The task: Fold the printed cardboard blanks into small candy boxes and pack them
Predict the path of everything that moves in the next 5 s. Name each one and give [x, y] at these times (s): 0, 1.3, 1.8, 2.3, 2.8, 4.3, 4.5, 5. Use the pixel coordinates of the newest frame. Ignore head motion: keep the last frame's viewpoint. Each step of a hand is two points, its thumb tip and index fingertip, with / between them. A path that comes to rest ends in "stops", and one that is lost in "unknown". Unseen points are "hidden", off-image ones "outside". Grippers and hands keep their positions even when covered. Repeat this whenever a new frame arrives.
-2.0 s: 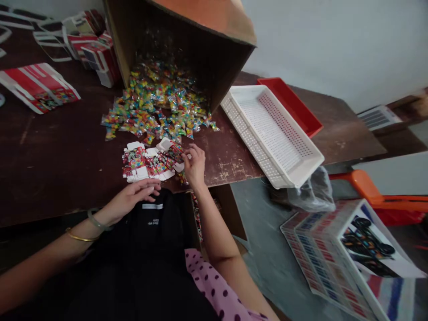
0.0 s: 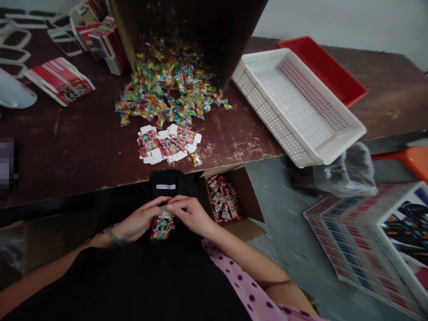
printed candy box blank: [162, 226] [139, 191] [159, 191] [155, 193] [166, 186] hidden hidden hidden
printed candy box blank: [188, 138] [188, 138] [188, 138] [188, 138] [188, 138] [188, 132] [153, 166] [157, 209]
small clear candy packet: [195, 159] [192, 161] [160, 183] hidden hidden hidden hidden hidden
left hand: [166, 210]/[174, 196] [146, 200]/[152, 193] [165, 195]/[169, 185] [155, 180]/[164, 195] [163, 186]/[171, 186] [161, 169]/[170, 167] [160, 167]/[167, 161] [169, 208]/[168, 208]
right hand: [166, 208]/[162, 212] [193, 170]/[191, 164] [163, 182]/[167, 183] [163, 188]/[160, 184] [167, 189]/[162, 182] [190, 134]/[190, 131] [171, 165]/[167, 160] [158, 201]/[164, 199]

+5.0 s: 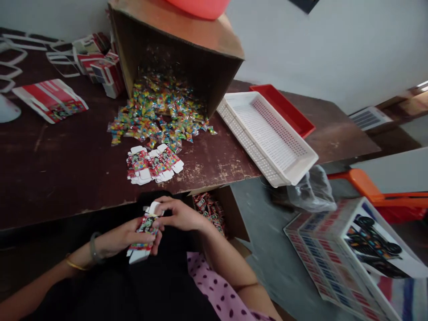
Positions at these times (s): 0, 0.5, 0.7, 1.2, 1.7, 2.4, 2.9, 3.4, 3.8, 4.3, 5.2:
printed candy box blank: [144, 234] [146, 239] [151, 232] [149, 238] [146, 240] [135, 247] [127, 247] [139, 219] [148, 197] [141, 203] [143, 209]
small clear candy packet: hidden hidden hidden hidden hidden hidden hidden [196, 145] [180, 194] hidden hidden
left hand: [158, 232]/[156, 231] [155, 231]/[153, 220] [159, 235]/[160, 216] [164, 237]/[158, 237] [149, 237]/[151, 228] [139, 230]/[150, 217] [134, 241]/[147, 214] unknown
right hand: [148, 225]/[154, 222] [158, 223]/[157, 222] [160, 223]/[158, 220] [154, 234]/[154, 233] [160, 228]/[159, 223] [139, 227]/[138, 233] [156, 206]/[147, 203] [190, 158]/[189, 149] [183, 194]/[179, 192] [158, 188]/[155, 184] [158, 202]/[150, 192]

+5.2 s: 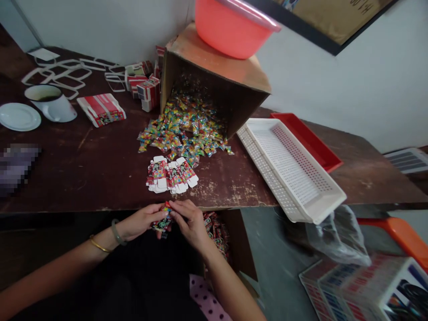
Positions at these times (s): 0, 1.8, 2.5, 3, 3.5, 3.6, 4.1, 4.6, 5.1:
printed candy box blank: [187, 172] [175, 226] [154, 265] [153, 257] [153, 223] [158, 212] [170, 219] [166, 219] [163, 218]
small clear candy packet: hidden hidden hidden hidden [228, 165] [218, 185] [184, 209] hidden hidden
left hand: [170, 213]/[178, 212] [173, 235]/[178, 216] [163, 247]/[173, 234] [155, 255]/[171, 228] [156, 222]/[163, 212] [163, 216]/[168, 208] [179, 226]/[181, 212] [169, 203]/[176, 217] [170, 211]/[176, 212]
right hand: [174, 214]/[169, 203] [184, 223]/[185, 224] [163, 244]/[156, 251] [189, 206]/[185, 203] [217, 176]/[224, 168] [205, 196]/[216, 184] [192, 207]/[191, 210] [179, 209]/[177, 200] [173, 212]/[168, 205]

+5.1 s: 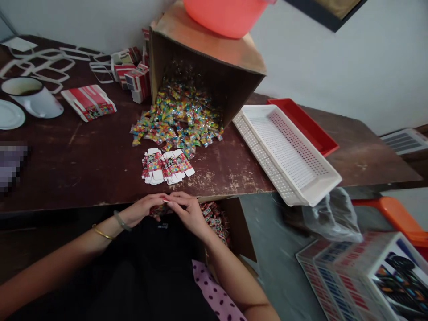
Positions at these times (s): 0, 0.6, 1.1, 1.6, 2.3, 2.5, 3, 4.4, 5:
printed candy box blank: [160, 209] [167, 215] hidden hidden hidden hidden hidden hidden hidden
printed candy box blank: [183, 163] [183, 163] [183, 162] [163, 208] [167, 225] [160, 250] [148, 249] [163, 204] [161, 207]
left hand: [167, 202]/[173, 202] [175, 210]/[180, 211] [171, 195]/[175, 194] [177, 209]/[174, 212] [170, 225]/[172, 211] [165, 242]/[169, 240] [148, 239]/[167, 220] [167, 207]/[169, 203] [163, 194]/[170, 205]
right hand: [170, 202]/[164, 196] [178, 210]/[172, 203] [184, 166]/[189, 156] [170, 203]/[168, 194] [180, 215]/[179, 214] [169, 236]/[168, 232] [150, 233]/[144, 234] [188, 203]/[188, 194] [172, 197]/[168, 193]

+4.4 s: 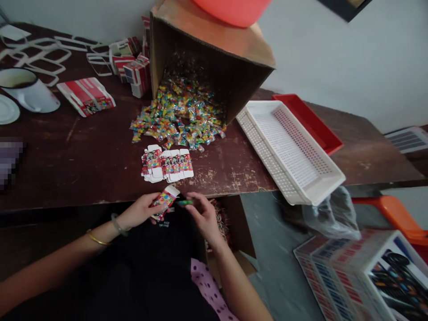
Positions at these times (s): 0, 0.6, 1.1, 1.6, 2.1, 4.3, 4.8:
printed candy box blank: [185, 163] [185, 163] [185, 163] [185, 163] [160, 193] hidden [167, 197]
small clear candy packet: hidden hidden hidden hidden hidden [221, 133] [191, 198]
left hand: [169, 206]/[170, 201] [164, 193]/[172, 203] [168, 204]/[173, 205] [174, 200]/[179, 196] [169, 189]/[174, 190] unknown
right hand: [189, 202]/[189, 192] [174, 195]/[169, 191] [169, 199]/[163, 194] [192, 188]/[190, 177] [171, 202]/[168, 198] [217, 141]/[221, 134] [193, 196]/[189, 191]

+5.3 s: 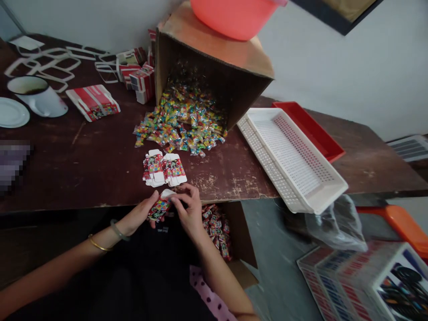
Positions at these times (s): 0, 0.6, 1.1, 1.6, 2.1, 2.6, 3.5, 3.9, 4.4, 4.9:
printed candy box blank: [160, 208] [160, 210] [170, 218] [169, 219] hidden hidden hidden hidden hidden hidden
printed candy box blank: [175, 169] [175, 169] [175, 169] [175, 169] [175, 169] [158, 197] [157, 214] [156, 214] [166, 222] [164, 240]
left hand: [160, 192]/[169, 208] [167, 201]/[174, 204] [177, 212]/[183, 211] [175, 211]/[180, 214] [167, 200]/[175, 202] [163, 193]/[169, 190] [169, 215]/[168, 206] [166, 216]/[167, 209] [175, 224]/[169, 224] [169, 241]/[170, 228]
right hand: [172, 199]/[167, 196] [168, 204]/[160, 200] [180, 207]/[174, 200] [180, 213]/[173, 206] [197, 205]/[193, 200] [169, 209]/[165, 206] [165, 211]/[164, 207] [163, 211]/[165, 202] [175, 221]/[170, 221] [178, 229]/[176, 228]

